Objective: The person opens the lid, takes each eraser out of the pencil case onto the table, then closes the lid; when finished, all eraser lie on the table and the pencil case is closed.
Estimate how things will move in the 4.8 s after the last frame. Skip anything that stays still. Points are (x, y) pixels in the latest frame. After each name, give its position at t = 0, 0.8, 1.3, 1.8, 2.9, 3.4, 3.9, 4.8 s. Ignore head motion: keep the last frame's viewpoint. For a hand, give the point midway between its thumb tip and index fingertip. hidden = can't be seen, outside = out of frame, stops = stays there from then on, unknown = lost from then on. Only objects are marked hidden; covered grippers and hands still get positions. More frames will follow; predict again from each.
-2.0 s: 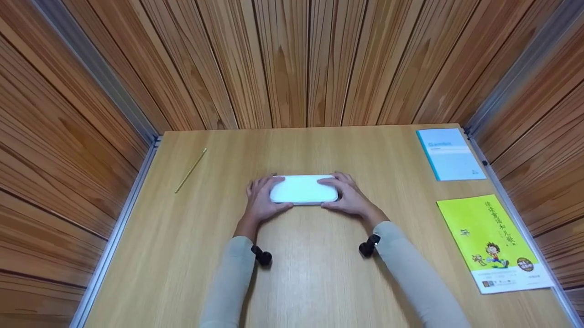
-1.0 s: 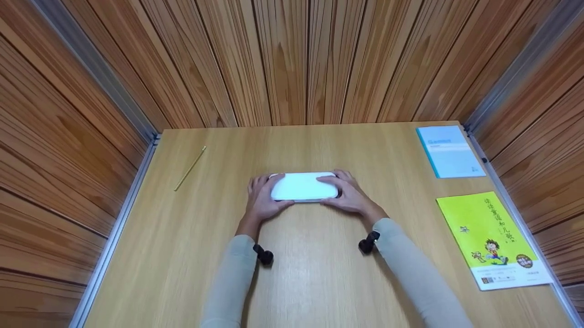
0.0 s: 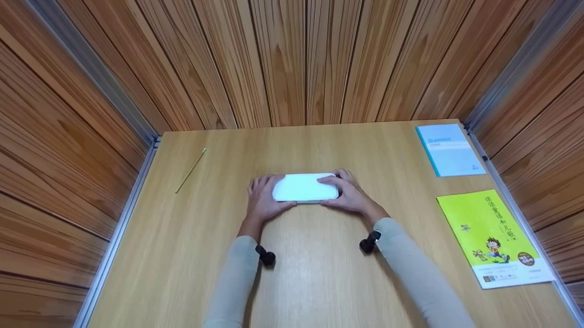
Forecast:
left hand: (295, 189) (295, 189) (295, 188) (290, 188) (284, 186) stops
right hand: (323, 192) (323, 191) (325, 190) (324, 188) (326, 175) (326, 169) (325, 165) (333, 165)

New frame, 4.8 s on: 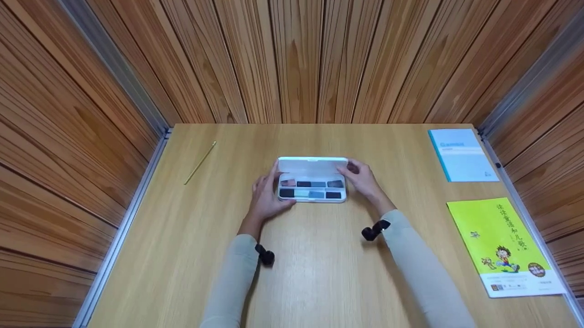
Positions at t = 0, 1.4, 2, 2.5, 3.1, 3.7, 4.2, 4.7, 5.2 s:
right hand: (343, 164) (357, 173) (344, 180) (342, 183) (339, 182) stops

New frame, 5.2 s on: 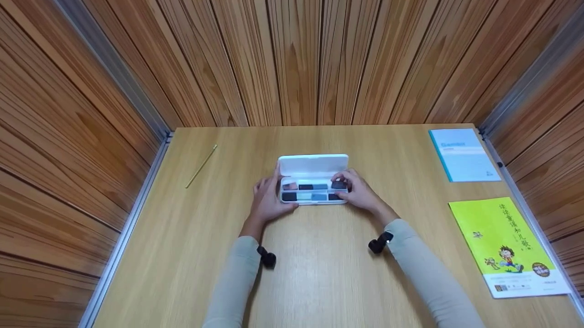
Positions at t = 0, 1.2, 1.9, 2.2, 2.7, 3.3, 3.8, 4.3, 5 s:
dark gray eraser: (339, 185) (343, 177) (369, 170) (385, 168) (402, 170) stops
right hand: (338, 187) (349, 176) (375, 170) (390, 169) (409, 170) (408, 171) (408, 172) (406, 172) (383, 178)

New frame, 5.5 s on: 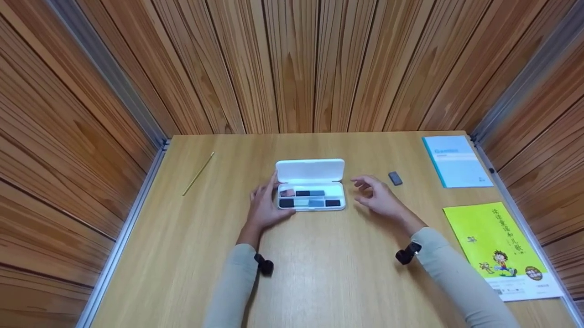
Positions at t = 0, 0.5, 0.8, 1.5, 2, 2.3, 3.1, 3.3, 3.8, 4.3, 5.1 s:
blue-gray eraser: (318, 193) (318, 193) (318, 193) (318, 193) (317, 193) (318, 193) (320, 190) (320, 191) (320, 185) (327, 185) (354, 181)
right hand: (357, 189) (338, 192) (328, 191) (319, 191) (318, 193) (317, 193) (319, 192) (320, 192) (320, 187) (326, 186) (354, 183)

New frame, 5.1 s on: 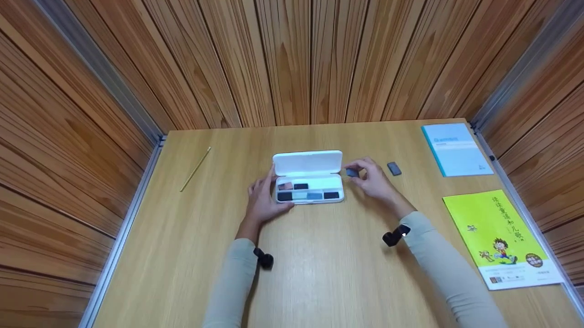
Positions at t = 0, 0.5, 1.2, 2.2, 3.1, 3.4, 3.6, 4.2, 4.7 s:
blue-gray eraser: (352, 172) (373, 170) (400, 165) (411, 167) stops
right hand: (352, 174) (373, 170) (400, 164) (412, 167) (413, 166) (410, 165) (407, 167) (388, 170) (370, 175)

